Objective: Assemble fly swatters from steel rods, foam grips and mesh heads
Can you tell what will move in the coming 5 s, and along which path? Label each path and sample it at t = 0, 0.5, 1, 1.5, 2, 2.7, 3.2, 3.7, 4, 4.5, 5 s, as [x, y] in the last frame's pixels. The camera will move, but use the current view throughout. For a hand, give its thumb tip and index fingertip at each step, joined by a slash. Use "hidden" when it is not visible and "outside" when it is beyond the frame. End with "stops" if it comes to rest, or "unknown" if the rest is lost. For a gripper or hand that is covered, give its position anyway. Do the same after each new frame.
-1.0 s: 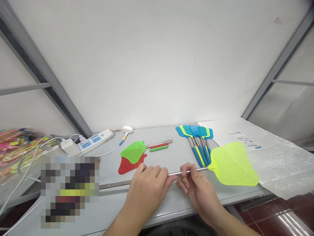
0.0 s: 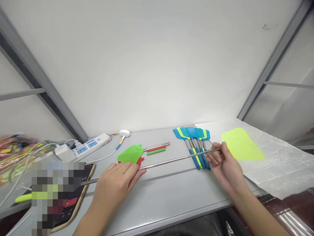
yellow telescopic fly swatter: [147, 167] [150, 170] [146, 167] [145, 169] [164, 174] [220, 169] [219, 168] [220, 167] [223, 169] [197, 161] [209, 166]
left hand: [143, 170]/[133, 175] [144, 172]/[131, 180] [138, 171]/[126, 178] [143, 170]/[139, 169] [158, 174]/[164, 171] [170, 184]/[165, 185] [148, 177]/[140, 176] [163, 183]/[154, 184] [162, 183]/[157, 183] [135, 172]/[134, 169] [140, 173]/[140, 171]
right hand: [224, 142]/[215, 147] [217, 148]/[209, 155] [213, 150]/[205, 154] [195, 160]/[187, 164] [196, 160]/[187, 169] [188, 165]/[184, 177] [200, 159]/[195, 168] [196, 161]/[192, 173] [185, 164]/[181, 175] [199, 157]/[197, 158] [192, 164]/[190, 166]

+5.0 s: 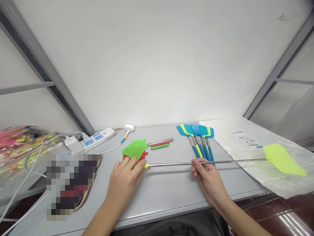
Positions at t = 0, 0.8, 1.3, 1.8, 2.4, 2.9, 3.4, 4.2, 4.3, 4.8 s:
yellow telescopic fly swatter: [213, 162] [222, 160] [228, 164] [200, 159] [208, 170] [214, 173] [189, 163] [191, 164] [186, 166] [185, 165]
left hand: [144, 166]/[144, 164] [159, 173]/[156, 173] [164, 178]/[163, 176] [144, 169]/[145, 166] [156, 175]/[156, 173] [165, 180]/[164, 177] [150, 171]/[150, 167] [157, 175]/[156, 170] [160, 177]/[159, 172] [160, 175]/[159, 171]
right hand: [196, 160]/[194, 161] [193, 163]/[191, 165] [182, 173]/[181, 173] [198, 159]/[195, 157] [190, 172]/[190, 174] [183, 180]/[184, 180] [209, 154]/[194, 156] [203, 160]/[203, 155] [194, 165]/[193, 159] [191, 165]/[191, 158]

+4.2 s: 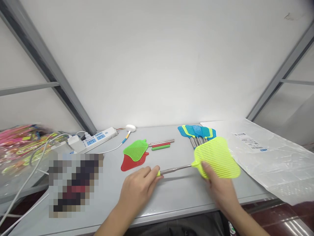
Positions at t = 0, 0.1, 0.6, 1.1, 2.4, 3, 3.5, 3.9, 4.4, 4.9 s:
yellow telescopic fly swatter: [191, 166] [186, 168] [186, 167] [209, 146] [202, 139] [203, 138] [203, 138] [203, 139] [200, 140] [200, 140]
left hand: [157, 176]/[157, 171] [160, 178]/[159, 173] [160, 176]/[159, 172] [196, 175]/[200, 173] [164, 178]/[164, 170] [164, 178]/[164, 170] [164, 178]/[164, 170] [164, 178]/[164, 170] [163, 181]/[165, 174] [165, 184]/[163, 178]
right hand: [204, 162]/[205, 157] [195, 167]/[194, 161] [191, 167]/[192, 160] [193, 159]/[193, 168] [204, 141]/[204, 143] [204, 140]/[203, 140] [204, 139]/[203, 139] [203, 138]/[203, 137] [171, 148]/[172, 149] [161, 142]/[160, 143]

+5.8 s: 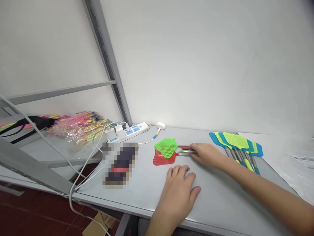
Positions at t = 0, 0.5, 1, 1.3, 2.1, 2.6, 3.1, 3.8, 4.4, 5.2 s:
steel telescopic rod: [191, 152] [191, 154] [219, 193] [272, 223] [251, 182] [232, 166] [212, 162] [206, 165] [203, 169] [203, 171]
green foam grip: [189, 153] [190, 155] [199, 182] [206, 180] [202, 180] [205, 180] [200, 178] [199, 177] [198, 181] [197, 181]
left hand: [199, 187]/[197, 180] [199, 187]/[198, 180] [200, 184]/[201, 175] [193, 181]/[196, 185] [198, 182]/[198, 186] [203, 187]/[203, 187] [201, 187]/[197, 187] [197, 184]/[195, 185] stops
right hand: [193, 153]/[192, 153] [193, 155]/[193, 155] [220, 185]/[205, 178] [238, 191]/[224, 187] [247, 167]/[234, 181] [231, 161]/[225, 163] [232, 135]/[221, 166] [203, 146]/[209, 164] [195, 153]/[203, 170] [196, 157]/[204, 173]

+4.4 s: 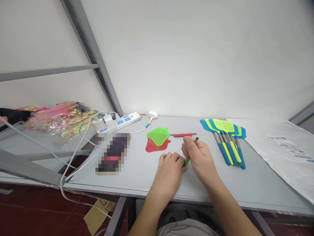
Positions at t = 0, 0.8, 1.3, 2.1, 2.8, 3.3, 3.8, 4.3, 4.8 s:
steel telescopic rod: [191, 151] [191, 153] [202, 150] [199, 161] [189, 173] [174, 155] [147, 141] [158, 152] [183, 160]
green foam grip: [186, 162] [186, 163] [192, 159] [191, 168] [168, 176] [162, 164] [145, 150] [155, 159] [178, 165]
green mesh swatter head: [158, 136] [158, 136] [158, 136] [158, 136] [158, 136] [158, 136] [157, 136] [158, 136] [234, 134]
left hand: [185, 165]/[185, 167] [185, 165]/[185, 166] [186, 164]/[186, 166] [181, 176]/[177, 185] [136, 152]/[166, 161] [159, 152]/[164, 162] [146, 149]/[149, 145] [157, 155]/[159, 155] [182, 162]/[183, 168]
right hand: [184, 137]/[191, 152] [185, 140]/[192, 154] [210, 130]/[210, 150] [219, 135]/[217, 150] [210, 152]/[202, 174] [176, 133]/[178, 154] [155, 133]/[156, 129] [153, 136]/[155, 127] [245, 132]/[244, 139]

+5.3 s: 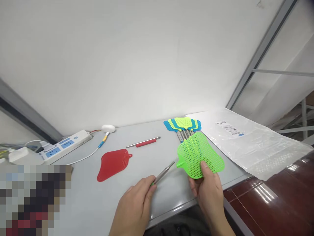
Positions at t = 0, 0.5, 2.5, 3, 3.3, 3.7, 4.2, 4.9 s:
steel telescopic rod: [157, 179] [160, 178] [167, 175] [171, 180] [169, 177] [165, 182] [171, 175] [159, 185]
green foam grip: [151, 186] hidden [155, 180] [160, 185] [158, 182] [141, 196] [126, 203] [104, 213]
green mesh swatter head: [199, 156] [197, 153] hidden hidden [215, 159] [210, 160] [220, 153] [212, 161]
left hand: [153, 188]/[157, 182] [153, 185]/[159, 179] [145, 187]/[151, 180] [151, 192]/[154, 188] [157, 188]/[156, 181] [179, 178]/[174, 189] [172, 178]/[166, 188] [153, 190]/[147, 198]
right hand: [199, 160]/[195, 176] [198, 157]/[195, 169] unknown

